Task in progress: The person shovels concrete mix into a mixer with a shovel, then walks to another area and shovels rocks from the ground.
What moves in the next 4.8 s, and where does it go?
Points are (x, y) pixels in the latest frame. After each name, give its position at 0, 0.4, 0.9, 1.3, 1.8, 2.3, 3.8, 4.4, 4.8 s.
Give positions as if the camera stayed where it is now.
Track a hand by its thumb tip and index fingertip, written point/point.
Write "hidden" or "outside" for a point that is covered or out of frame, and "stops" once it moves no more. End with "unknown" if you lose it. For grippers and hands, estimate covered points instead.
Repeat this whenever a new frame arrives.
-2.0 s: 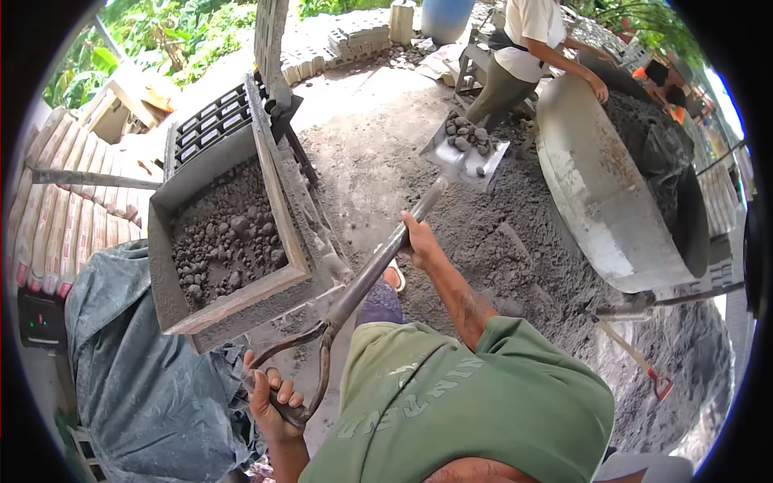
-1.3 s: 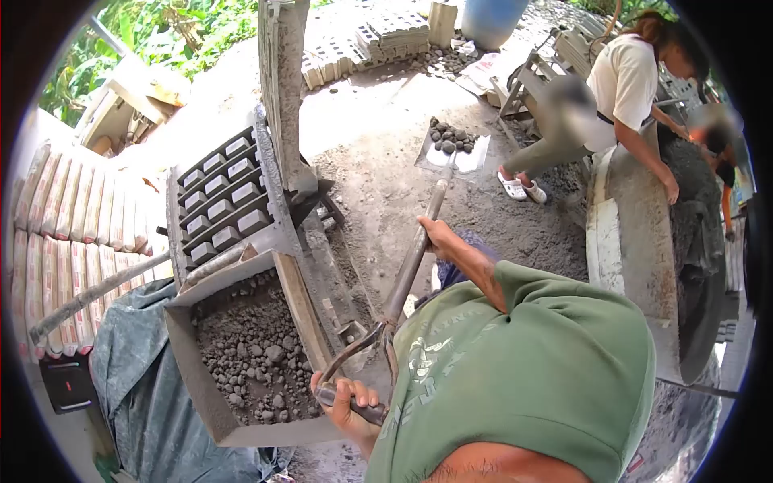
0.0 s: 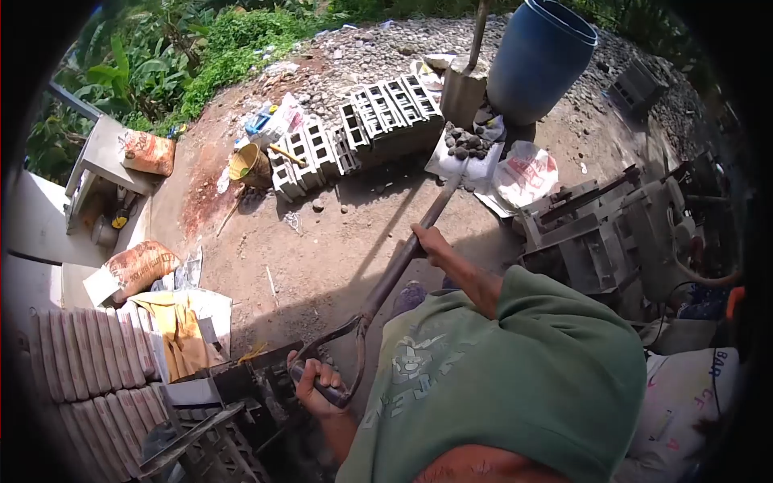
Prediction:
metal shovel with D-handle: (408, 251) (396, 101) (339, 89) (386, 204) (407, 196) (428, 214) (390, 18) (400, 122) (447, 135)
shovelful of dark stones: (465, 144) (434, 25) hidden hidden hidden hidden hidden hidden hidden
left hand: (303, 366)/(295, 352) (316, 211)/(313, 200) (339, 276)/(330, 273) (335, 328)/(334, 331) (361, 221)/(358, 223) (392, 258)/(389, 260) (426, 74)/(426, 74) (309, 227)/(304, 234) (353, 142)/(345, 146)
right hand: (410, 225)/(411, 237) (389, 92)/(390, 98) (365, 26)/(361, 32) (367, 219)/(371, 221) (412, 194)/(412, 195) (435, 205)/(436, 206) (373, 8)/(374, 12) (383, 125)/(385, 127) (448, 135)/(449, 139)

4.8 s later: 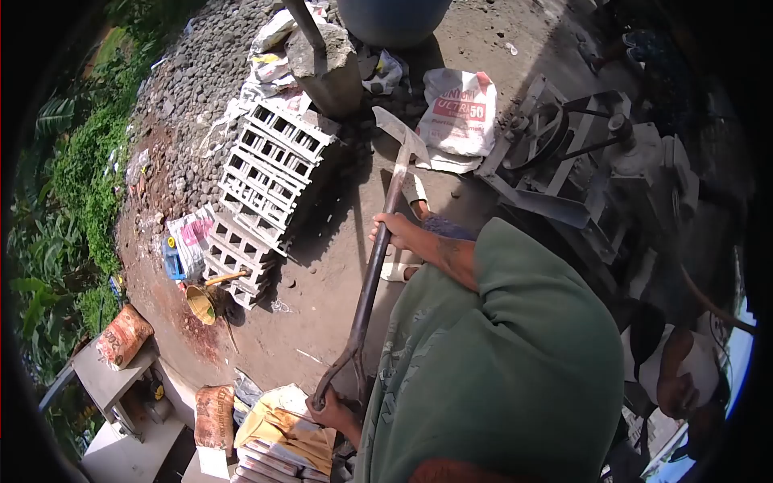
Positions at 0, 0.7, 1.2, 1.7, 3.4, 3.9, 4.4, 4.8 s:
metal shovel with D-handle: (379, 248) (415, 126) (373, 96) (367, 63) (389, 178) (413, 154) (357, 235) (394, 213)
white sack with red print: (457, 117) (443, 97) (395, 81) (376, 59) (386, 69) stops
left hand: (326, 389)/(325, 398) (401, 123)/(383, 123) (369, 153)/(337, 161) (393, 105)/(366, 113) (344, 287)/(340, 294) (373, 209)/(374, 217) (309, 319)/(305, 328) (341, 257)/(335, 258)
right hand: (373, 218)/(376, 220) (425, 108)/(424, 112) (356, 88)/(362, 94) (350, 51)/(351, 55) (370, 205)/(397, 193) (411, 170)/(407, 167) (348, 248)/(373, 235) (388, 209)/(407, 208)

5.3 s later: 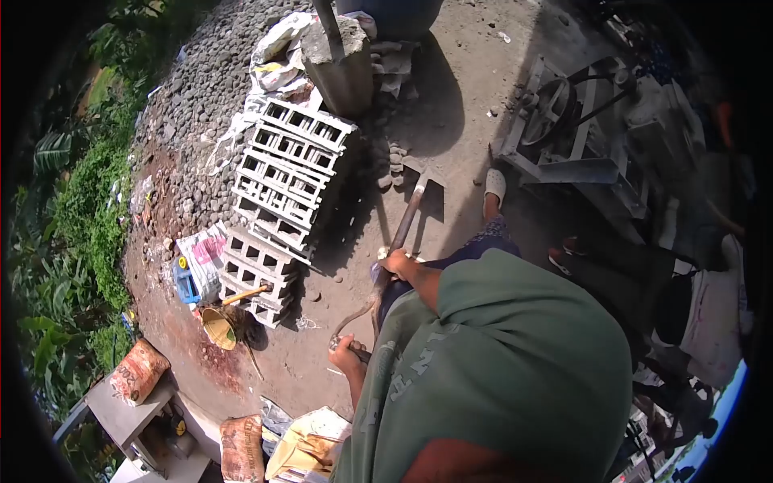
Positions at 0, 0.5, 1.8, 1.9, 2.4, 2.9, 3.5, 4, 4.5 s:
metal shovel with D-handle: (399, 242) (430, 152) (498, 325) (495, 320) (447, 239) (453, 238) (494, 268) (400, 201) (523, 342)
left hand: (352, 334)/(346, 338) (406, 228)/(400, 232) (553, 418)/(551, 421) (547, 416)/(546, 416) (483, 299)/(480, 301) (486, 295)/(484, 297) (584, 349)/(584, 352) (532, 323)/(518, 325) (602, 447)/(590, 443)
right hand: (377, 260)/(398, 253) (411, 165)/(428, 162) (503, 339)/(505, 338) (501, 336)/(504, 335) (429, 217)/(431, 216) (433, 212)/(434, 211) (499, 275)/(499, 270) (321, 167)/(329, 167) (457, 299)/(464, 299)

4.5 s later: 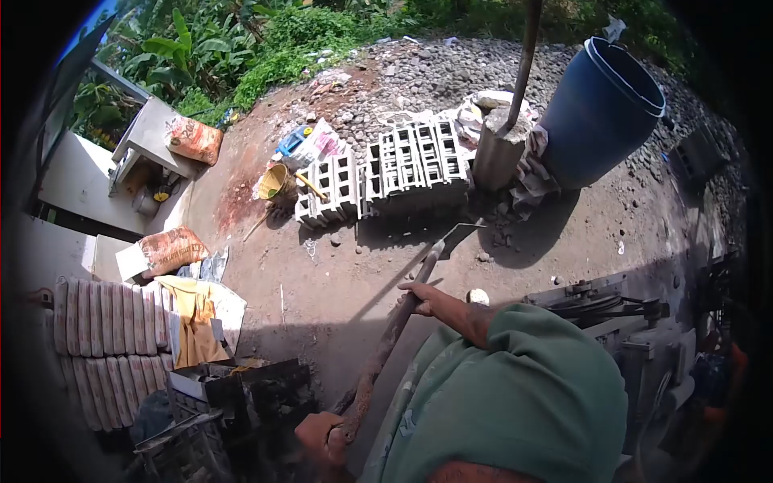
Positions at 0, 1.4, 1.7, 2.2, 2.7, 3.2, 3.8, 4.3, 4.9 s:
metal shovel with D-handle: (399, 316) (471, 216) (458, 218) (455, 231) (479, 230) (420, 246) (408, 266) (440, 292) (436, 363)
left hand: (343, 430)/(341, 424) (418, 235)/(407, 226) (387, 245)/(376, 234) (404, 262)/(389, 253) (432, 228)/(425, 214) (339, 282)/(332, 271) (341, 282)/(338, 269) (409, 353)/(408, 338) (428, 458)/(425, 459)
right hand: (399, 284)/(402, 292) (464, 223)/(471, 230) (447, 228)/(460, 239) (449, 234)/(457, 245) (483, 236)/(481, 244) (408, 255)/(423, 263) (409, 269)/(419, 277) (448, 278)/(446, 281) (429, 366)/(435, 367)

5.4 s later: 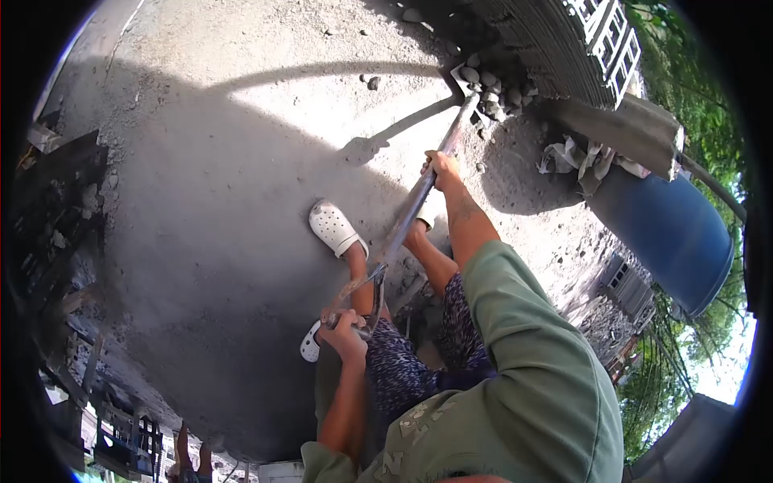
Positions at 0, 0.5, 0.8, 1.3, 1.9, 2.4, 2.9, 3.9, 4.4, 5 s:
metal shovel with D-handle: (420, 196) (409, 196) (413, 225) (367, 321) hidden hidden hidden outside (500, 5) (563, 115)
left hand: (351, 313)/(347, 315) (325, 305)/(321, 307) (299, 388)/(299, 388) outside unknown
right hand: (424, 151)/(428, 156) (417, 158)/(420, 164) (393, 212)/(396, 217) (328, 344)/(347, 328) unknown

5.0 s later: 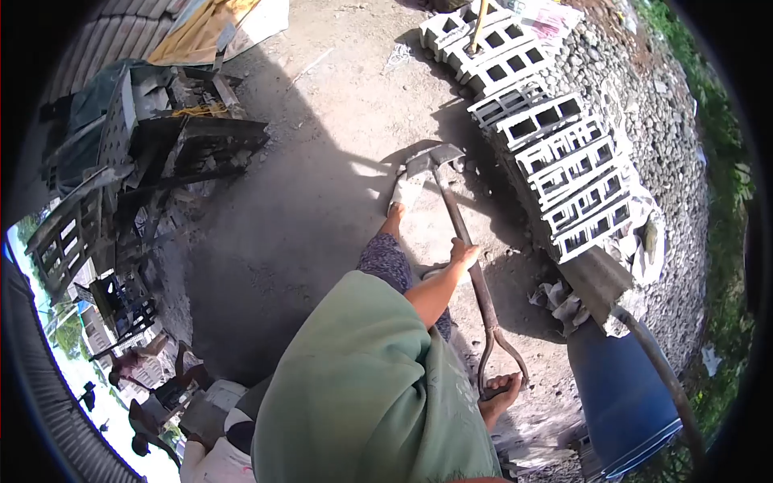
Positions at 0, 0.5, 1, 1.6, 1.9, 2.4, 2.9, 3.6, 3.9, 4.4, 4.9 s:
metal shovel with D-handle: (466, 251) (468, 293) (356, 280) (337, 346) (337, 318) (370, 215) (427, 246) (429, 264) (413, 271) (358, 292) (383, 210)
left hand: (476, 248)/(464, 246) (485, 282)/(487, 289) (384, 288)/(390, 258) (346, 393)/(338, 365) (278, 411)/(268, 382) (289, 220)/(288, 207) (357, 246)/(358, 233) (360, 272)/(359, 266) (333, 281)/(331, 276) (239, 349)/(236, 344) (235, 373)/(231, 369)
right hand: (521, 375)/(511, 379) (520, 412)/(514, 416) (403, 332)/(414, 315) (391, 279)/(373, 286) (367, 260)/(363, 266) (395, 201)/(396, 202) (451, 239)/(450, 241) (457, 256)/(457, 259) (439, 263)/(437, 265) (358, 280)/(367, 284) (330, 237)/(348, 236)

